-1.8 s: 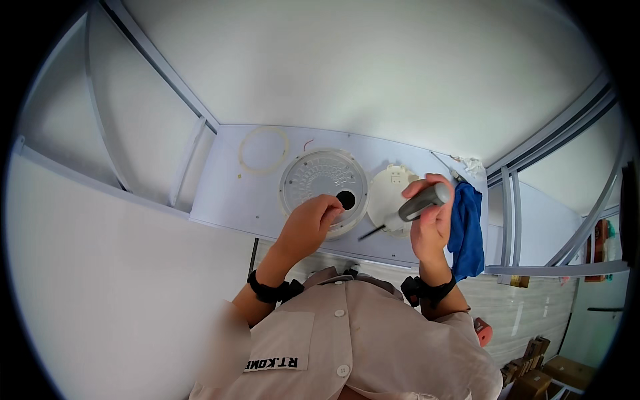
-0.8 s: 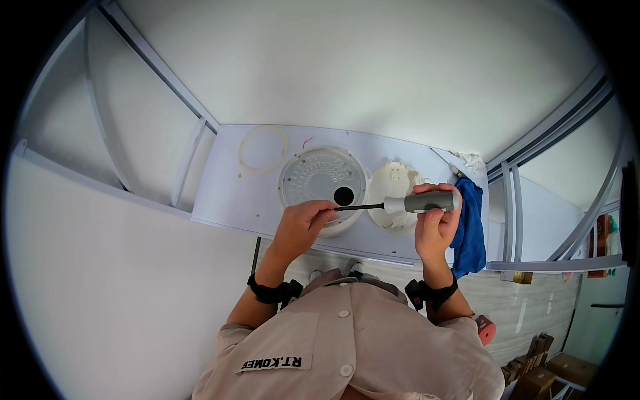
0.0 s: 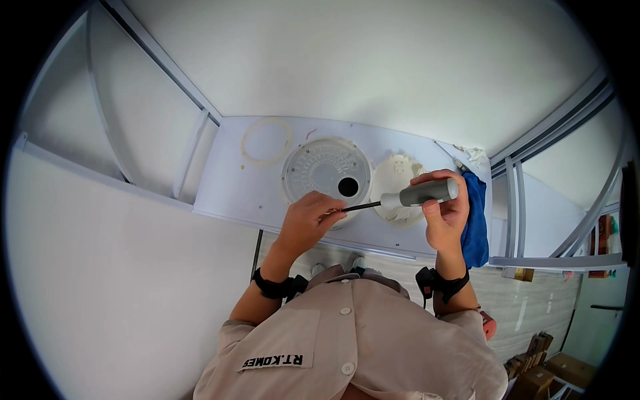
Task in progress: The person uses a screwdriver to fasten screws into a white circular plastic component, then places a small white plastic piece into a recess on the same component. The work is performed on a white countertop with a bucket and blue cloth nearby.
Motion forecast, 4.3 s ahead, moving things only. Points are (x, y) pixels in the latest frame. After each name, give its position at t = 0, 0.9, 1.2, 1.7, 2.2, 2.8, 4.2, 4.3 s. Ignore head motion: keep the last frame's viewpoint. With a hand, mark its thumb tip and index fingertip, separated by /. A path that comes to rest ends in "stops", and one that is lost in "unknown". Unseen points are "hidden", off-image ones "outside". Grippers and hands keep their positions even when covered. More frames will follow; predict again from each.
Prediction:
grey-handled screwdriver: (402, 198) (375, 195) (370, 193) (358, 195) (359, 189) (356, 199) (367, 194) (366, 195)
right hand: (421, 205)/(432, 173) (369, 212)/(383, 160) (362, 207)/(375, 155) (358, 203)/(369, 152) (352, 202)/(362, 155) (355, 221)/(359, 172) (368, 205)/(377, 167) (364, 206)/(374, 166)

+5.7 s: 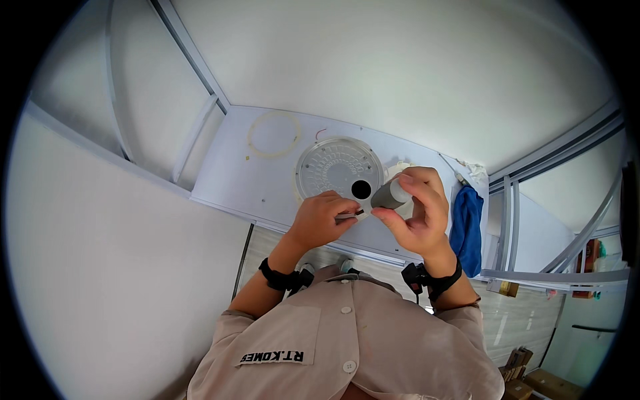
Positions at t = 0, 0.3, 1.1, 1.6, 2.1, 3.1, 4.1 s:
grey-handled screwdriver: (382, 199) (381, 198) (375, 191) (372, 191) (421, 192) (374, 212) (424, 226)
left hand: (353, 220)/(354, 209) (353, 220)/(354, 208) (356, 218)/(356, 207) (355, 218)/(355, 208) (356, 220)/(354, 210) (320, 212)/(317, 202) (360, 202)/(357, 196)
right hand: (375, 211)/(396, 176) (372, 208)/(398, 171) (364, 204)/(397, 167) (366, 202)/(393, 172) (405, 195)/(416, 154) (365, 219)/(364, 206) (435, 219)/(426, 201)

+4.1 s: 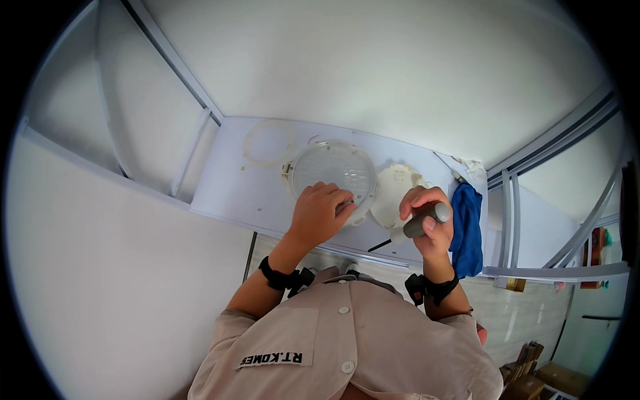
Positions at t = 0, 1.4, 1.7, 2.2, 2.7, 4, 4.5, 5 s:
grey-handled screwdriver: (412, 229) (404, 203) (406, 203) (405, 194) (389, 192) (349, 204) (353, 209) (355, 208)
left hand: (351, 206)/(348, 201) (332, 217)/(331, 209) (335, 215)/(334, 207) (333, 214)/(334, 208) (338, 224)/(339, 207) (341, 225)/(340, 212) stops
right hand: (423, 221)/(413, 203) (446, 196)/(433, 183) (448, 195)/(435, 183) (429, 189)/(445, 169) (394, 202)/(420, 156) (335, 231)/(357, 172) (344, 228)/(368, 181) (340, 224)/(366, 176)

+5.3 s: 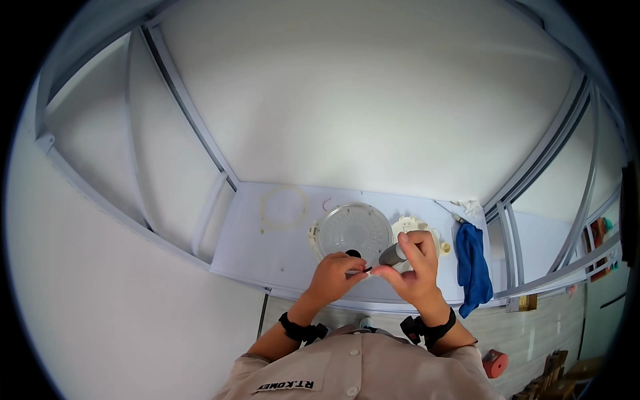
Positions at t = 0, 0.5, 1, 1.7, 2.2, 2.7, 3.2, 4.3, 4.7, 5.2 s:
right hand: (385, 264)/(401, 228) (380, 269)/(400, 229) (378, 265)/(392, 234) (384, 267)/(388, 237) (379, 271)/(399, 240) (378, 266)/(393, 227) (375, 263)/(396, 231) (375, 262)/(390, 232) (372, 258)/(391, 232) (373, 254)/(394, 224)

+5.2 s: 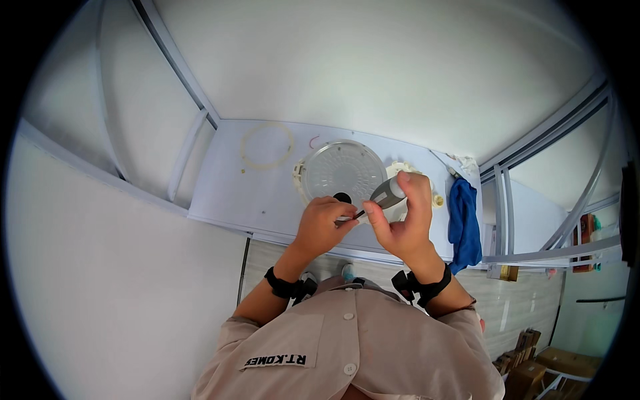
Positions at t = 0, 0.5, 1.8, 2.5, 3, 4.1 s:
grey-handled screwdriver: (380, 198) (417, 194) (369, 215) (376, 206) (383, 207) (428, 197)
left hand: (354, 222)/(353, 213) (353, 217)/(352, 211) (310, 211)/(315, 201) (344, 211)/(343, 212) (346, 206)/(343, 205) (354, 221)/(351, 215)
right hand: (368, 198)/(398, 166) (400, 197)/(444, 152) (360, 227)/(360, 199) (365, 219)/(369, 195) (372, 215)/(375, 191) (434, 203)/(445, 171)

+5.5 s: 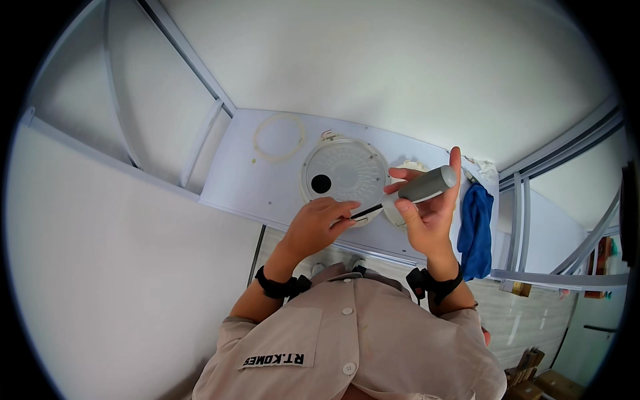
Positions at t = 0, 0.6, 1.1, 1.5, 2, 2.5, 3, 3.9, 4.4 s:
grey-handled screwdriver: (405, 194) (387, 194) (384, 193) (380, 197) (368, 207) (368, 207) (371, 204) stops
right hand: (395, 202)/(454, 148) (372, 211)/(420, 146) (371, 210)/(407, 149) (366, 215)/(397, 156) (354, 228)/(378, 185) (360, 219)/(372, 189) (366, 214)/(382, 175) (365, 218)/(378, 172) (363, 225)/(382, 184)

